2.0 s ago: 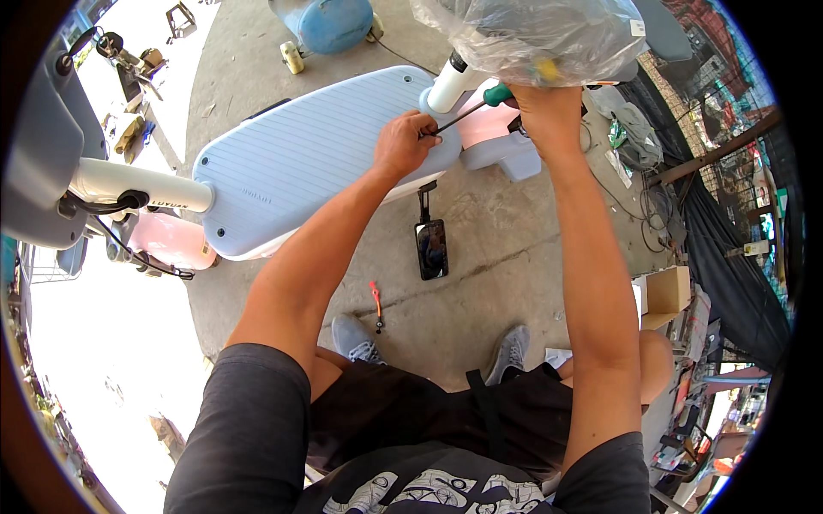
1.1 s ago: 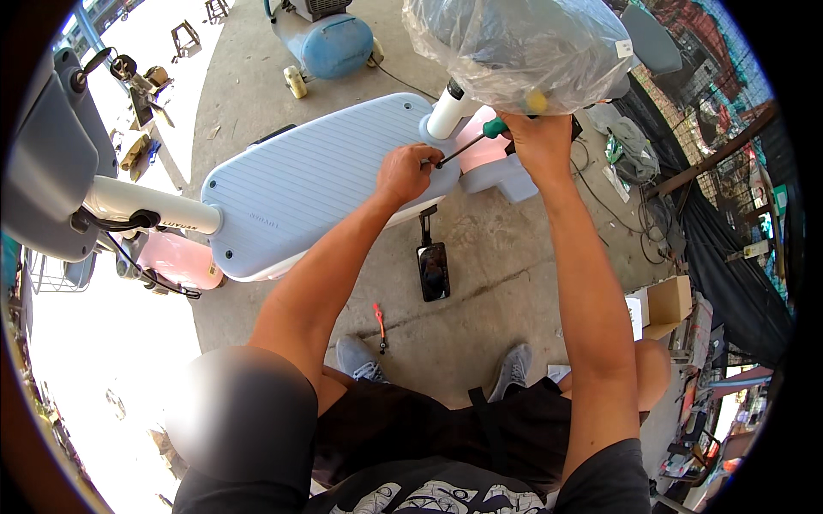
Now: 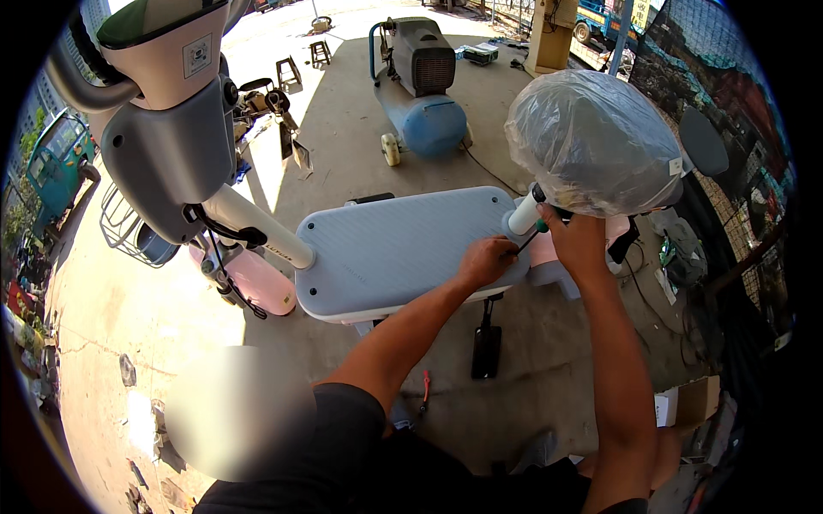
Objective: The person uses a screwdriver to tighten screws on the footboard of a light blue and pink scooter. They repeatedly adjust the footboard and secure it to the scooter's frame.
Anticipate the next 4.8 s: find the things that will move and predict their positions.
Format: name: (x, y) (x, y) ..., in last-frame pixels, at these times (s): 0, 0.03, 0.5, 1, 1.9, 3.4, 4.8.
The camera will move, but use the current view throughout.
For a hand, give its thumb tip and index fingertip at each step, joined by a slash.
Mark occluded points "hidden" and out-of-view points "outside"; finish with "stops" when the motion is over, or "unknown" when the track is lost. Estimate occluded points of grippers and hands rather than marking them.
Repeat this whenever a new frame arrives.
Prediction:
right hand: (541, 207)/(551, 197) (541, 205)/(553, 195) (543, 205)/(554, 199) (536, 191)/(550, 182) (535, 203)/(553, 207) (540, 195)/(551, 191) (543, 202)/(543, 193)

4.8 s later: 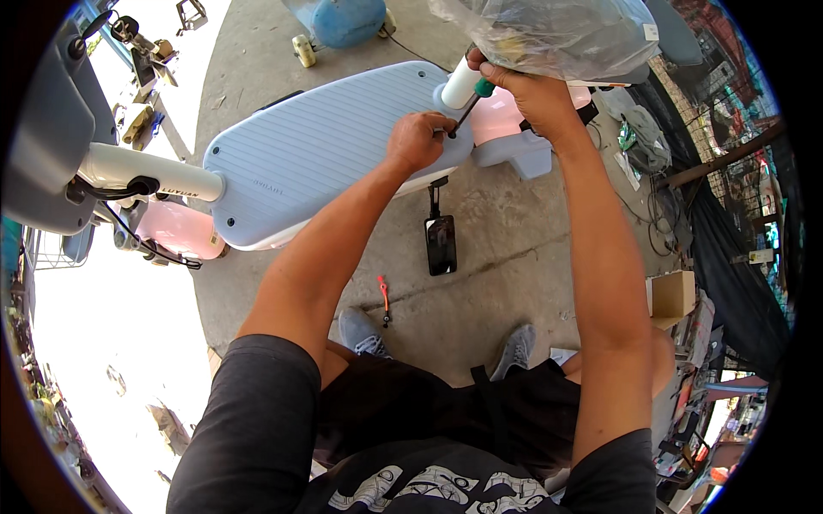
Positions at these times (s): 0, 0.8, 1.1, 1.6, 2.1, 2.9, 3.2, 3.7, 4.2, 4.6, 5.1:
right hand: (480, 64)/(479, 55) (485, 25)/(487, 45) (466, 44)/(475, 54) (464, 39)/(472, 48) (466, 45)/(472, 55) (462, 46)/(465, 52) (464, 43)/(465, 40) (459, 51)/(464, 49) (465, 40)/(468, 36) (475, 47)/(477, 53) (472, 52)/(468, 53)

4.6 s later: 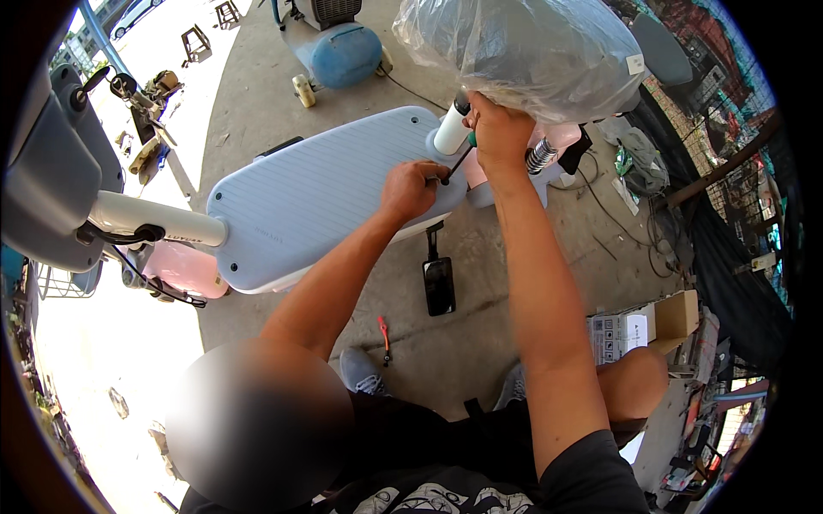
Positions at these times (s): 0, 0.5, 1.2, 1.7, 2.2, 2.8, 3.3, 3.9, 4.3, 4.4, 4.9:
green and yellow screwdriver: (472, 140) (471, 142) (464, 158) (468, 154) (466, 144) (463, 144) (464, 138) (462, 139) (466, 135) (470, 137) (462, 149)
right hand: (462, 92)/(465, 98) (459, 98)/(456, 99) (463, 84)/(470, 86) (464, 87)/(466, 100) (449, 103)/(455, 102) (446, 104)/(449, 97) (445, 99)/(445, 98) (442, 104)/(441, 92) (447, 91)/(447, 88) (449, 94)/(451, 93) (460, 87)/(465, 102)

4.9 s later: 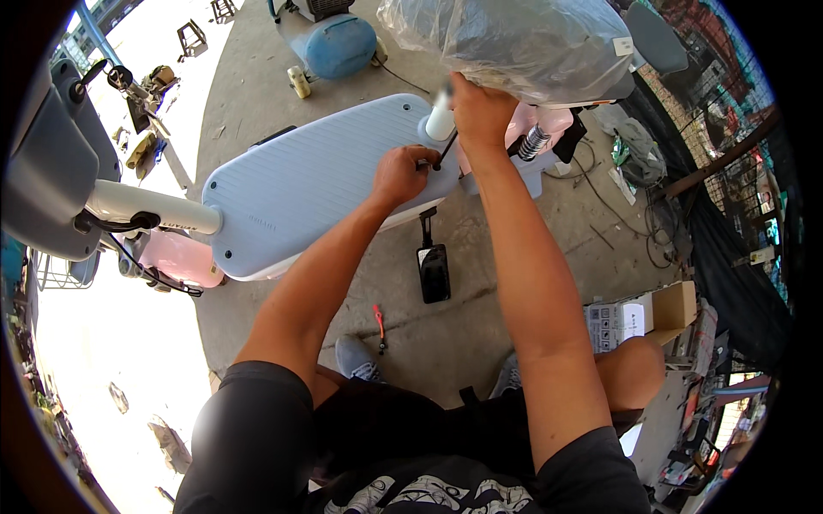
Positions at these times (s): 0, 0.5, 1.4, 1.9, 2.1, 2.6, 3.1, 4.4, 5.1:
green and yellow screwdriver: (455, 135) (453, 123) (452, 116) (443, 142) (442, 148) (448, 146) (469, 147) (576, 300) (591, 245)
left hand: (423, 168)/(437, 160) (409, 182)/(420, 159) (360, 156)/(361, 123) (389, 125)/(378, 98) (394, 117)/(384, 94) (401, 97)/(392, 104) (393, 104)/(385, 104) (316, 123)/(315, 98) (313, 128)/(312, 105)
right hand: (453, 73)/(458, 88) (450, 62)/(453, 69) (446, 63)/(447, 74) (434, 70)/(437, 87) (429, 74)/(433, 89) (439, 95)/(445, 103) (442, 95)/(447, 99) (522, 314)/(535, 305) (571, 236)/(583, 248)

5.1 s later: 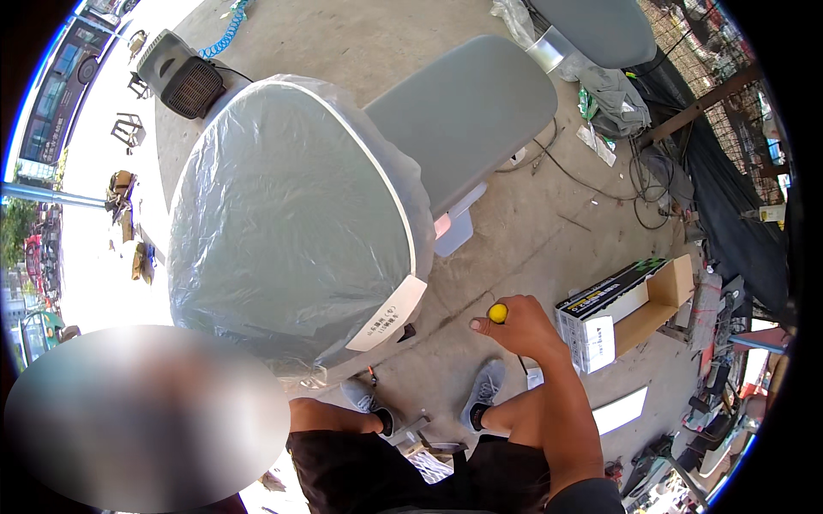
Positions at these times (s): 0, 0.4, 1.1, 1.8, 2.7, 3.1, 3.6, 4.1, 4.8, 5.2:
green and yellow screwdriver: (505, 326) hidden (344, 25) (328, 41) hidden hidden (332, 27) (326, 32) (318, 137) (318, 156)
left hand: (245, 247)/(234, 221) (276, 244)/(266, 218) (315, 255)/(304, 232) (315, 269)/(304, 242) (309, 264)/(304, 227) (310, 264)/(306, 231) (310, 274)/(307, 241) (307, 270)/(308, 235) stops

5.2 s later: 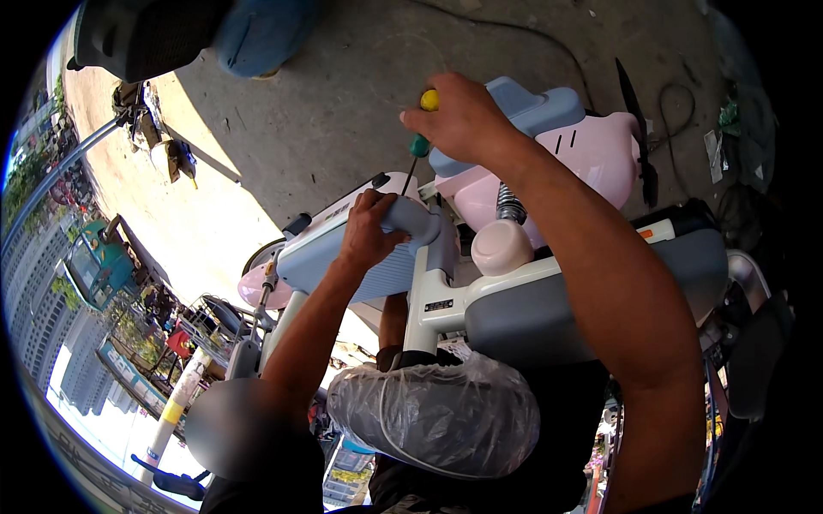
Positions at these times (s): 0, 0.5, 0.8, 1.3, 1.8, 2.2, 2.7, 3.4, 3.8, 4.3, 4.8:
green and yellow screwdriver: (420, 145) (424, 147) (426, 150) (427, 150) (430, 150) (436, 149) (434, 149) (446, 155) (450, 158) (445, 155) (427, 157)
right hand: (407, 117)/(430, 105) (413, 121)/(434, 106) (415, 124)/(437, 112) (419, 124)/(442, 117) (424, 125)/(443, 118) (430, 121)/(446, 119) (426, 123)/(447, 111) (447, 147)/(458, 138) (458, 152)/(464, 143) (451, 154)/(455, 137) (433, 159)/(436, 143)

